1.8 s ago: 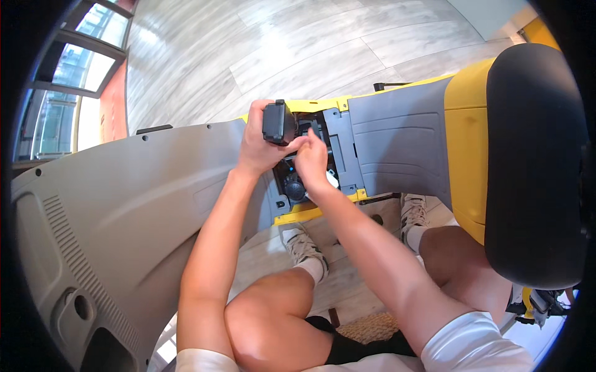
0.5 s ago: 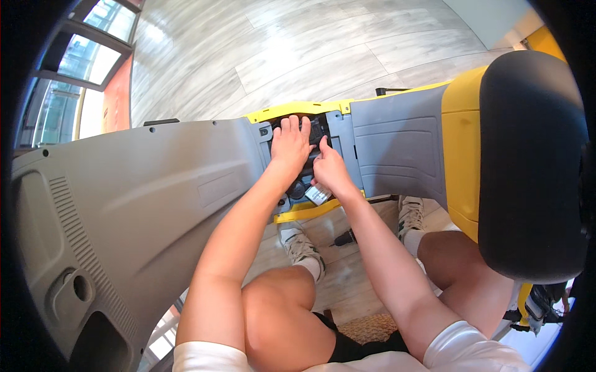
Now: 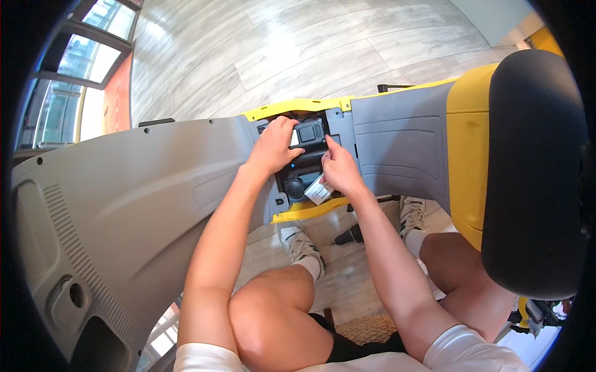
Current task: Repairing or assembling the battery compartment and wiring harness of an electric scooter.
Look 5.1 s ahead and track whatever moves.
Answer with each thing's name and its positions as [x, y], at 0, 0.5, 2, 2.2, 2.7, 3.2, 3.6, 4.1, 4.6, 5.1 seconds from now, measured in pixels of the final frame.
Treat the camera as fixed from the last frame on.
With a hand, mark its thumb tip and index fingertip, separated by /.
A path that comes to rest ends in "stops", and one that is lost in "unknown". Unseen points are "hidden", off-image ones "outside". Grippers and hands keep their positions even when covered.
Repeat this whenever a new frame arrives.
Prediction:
black control module with QR label: [302, 134] [287, 99] [283, 153] [285, 154] stops
left hand: [300, 151]/[295, 122] [294, 102]/[283, 98] [281, 151]/[276, 154] [284, 153]/[278, 158] [287, 156]/[277, 162] [288, 159]/[279, 163] [290, 159]/[279, 162] stops
right hand: [325, 158]/[324, 137] [334, 135]/[325, 134] [322, 127]/[314, 123] [308, 122]/[301, 119] [310, 128]/[304, 114] [312, 136]/[306, 128] [311, 137]/[307, 132] [309, 136]/[304, 128] [310, 137]/[299, 125] [313, 135]/[301, 133]

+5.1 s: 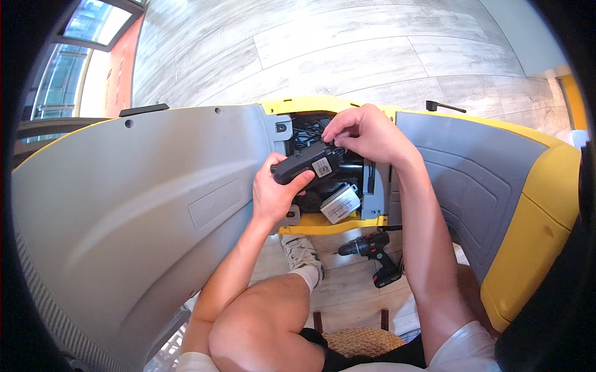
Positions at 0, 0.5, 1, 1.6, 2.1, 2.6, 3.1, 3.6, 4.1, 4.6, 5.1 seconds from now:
black control module with QR label: [306, 165] [308, 177] [322, 192] [323, 191] [322, 185] [321, 186] [321, 187] [321, 185] [291, 148] [292, 140] [320, 137]
left hand: [311, 172]/[294, 170] [311, 187]/[291, 179] [329, 204]/[308, 192] [327, 199]/[308, 189] [327, 193]/[308, 186] [324, 186]/[309, 185] [325, 193]/[307, 185] [326, 188]/[308, 185] [292, 150]/[280, 153] [296, 147]/[266, 125] [300, 152]/[311, 116]
right hand: [342, 143]/[330, 138] [344, 156]/[336, 152] [361, 178]/[358, 174] [358, 177]/[359, 173] [355, 168]/[357, 164] [360, 169]/[358, 165] [354, 171]/[355, 163] [356, 166]/[354, 159] [382, 154]/[381, 153] [350, 137]/[352, 137] [341, 158]/[337, 159]

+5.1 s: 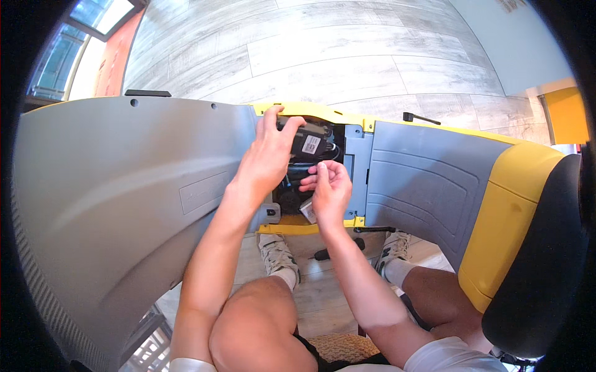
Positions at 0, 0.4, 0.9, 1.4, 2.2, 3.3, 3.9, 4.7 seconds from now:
left hand: [284, 154]/[298, 120] [304, 159]/[306, 126] [303, 147]/[308, 118] [297, 147]/[302, 118] [296, 153]/[303, 125] [298, 148]/[309, 122] [292, 149]/[308, 125] [292, 152]/[308, 125]
right hand: [321, 162]/[317, 163] [323, 164]/[327, 164] [315, 157]/[318, 153] [309, 152]/[313, 157] [303, 173]/[306, 166] [341, 135]/[341, 128] [336, 135]/[336, 130] [336, 131]/[332, 130]

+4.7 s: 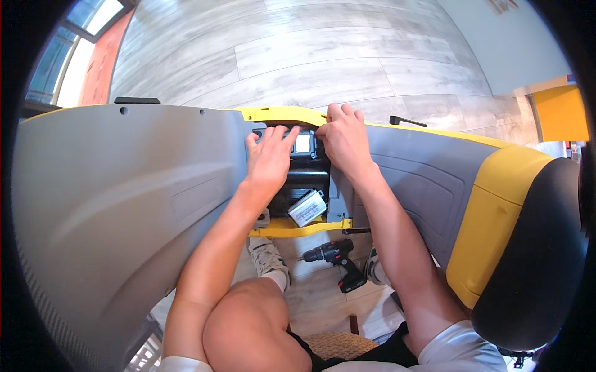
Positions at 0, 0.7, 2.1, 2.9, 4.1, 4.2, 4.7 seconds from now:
right hand: [323, 135]/[320, 134] [322, 136]/[319, 132] [320, 134]/[317, 135] [340, 143]/[332, 136] [327, 147]/[324, 136] stops

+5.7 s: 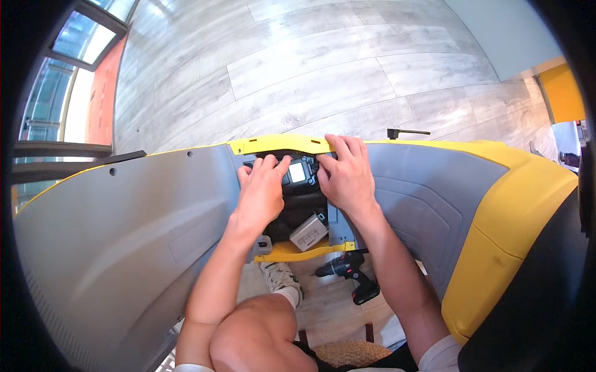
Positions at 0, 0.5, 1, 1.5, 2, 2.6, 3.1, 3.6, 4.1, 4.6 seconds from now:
left hand: [273, 190]/[286, 160] [272, 193]/[286, 160] [269, 185]/[287, 157] [268, 187]/[285, 157] [274, 178]/[285, 151] [273, 192]/[275, 155] [273, 182]/[274, 156] [283, 183]/[280, 157] [273, 183]/[280, 158] [270, 183]/[264, 164]
right hand: [324, 167]/[323, 157] [321, 173]/[318, 166] [321, 173]/[316, 159] [321, 169]/[315, 159] [320, 167]/[319, 163] [314, 177]/[316, 162] [305, 186]/[312, 159] [312, 184]/[316, 160] [308, 182]/[315, 162] [306, 180]/[316, 158]

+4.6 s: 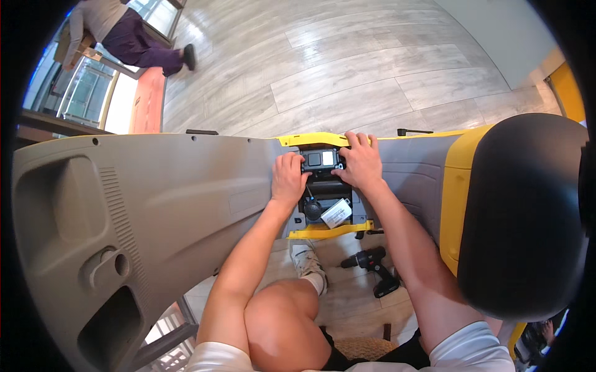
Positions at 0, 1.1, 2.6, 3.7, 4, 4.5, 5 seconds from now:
black and red cordless drill: [372, 263] [372, 263] [372, 263] [370, 268] [371, 265] [388, 227] [378, 176]
left hand: [307, 175]/[303, 157] [313, 177]/[311, 150] [326, 173]/[325, 148] [326, 169]/[325, 147] stops
right hand: [336, 172]/[344, 155] [340, 172]/[345, 155] [346, 171]/[353, 161] [366, 272]/[368, 273] [364, 277]/[365, 275] [371, 242]/[376, 237] [366, 183]/[370, 183]

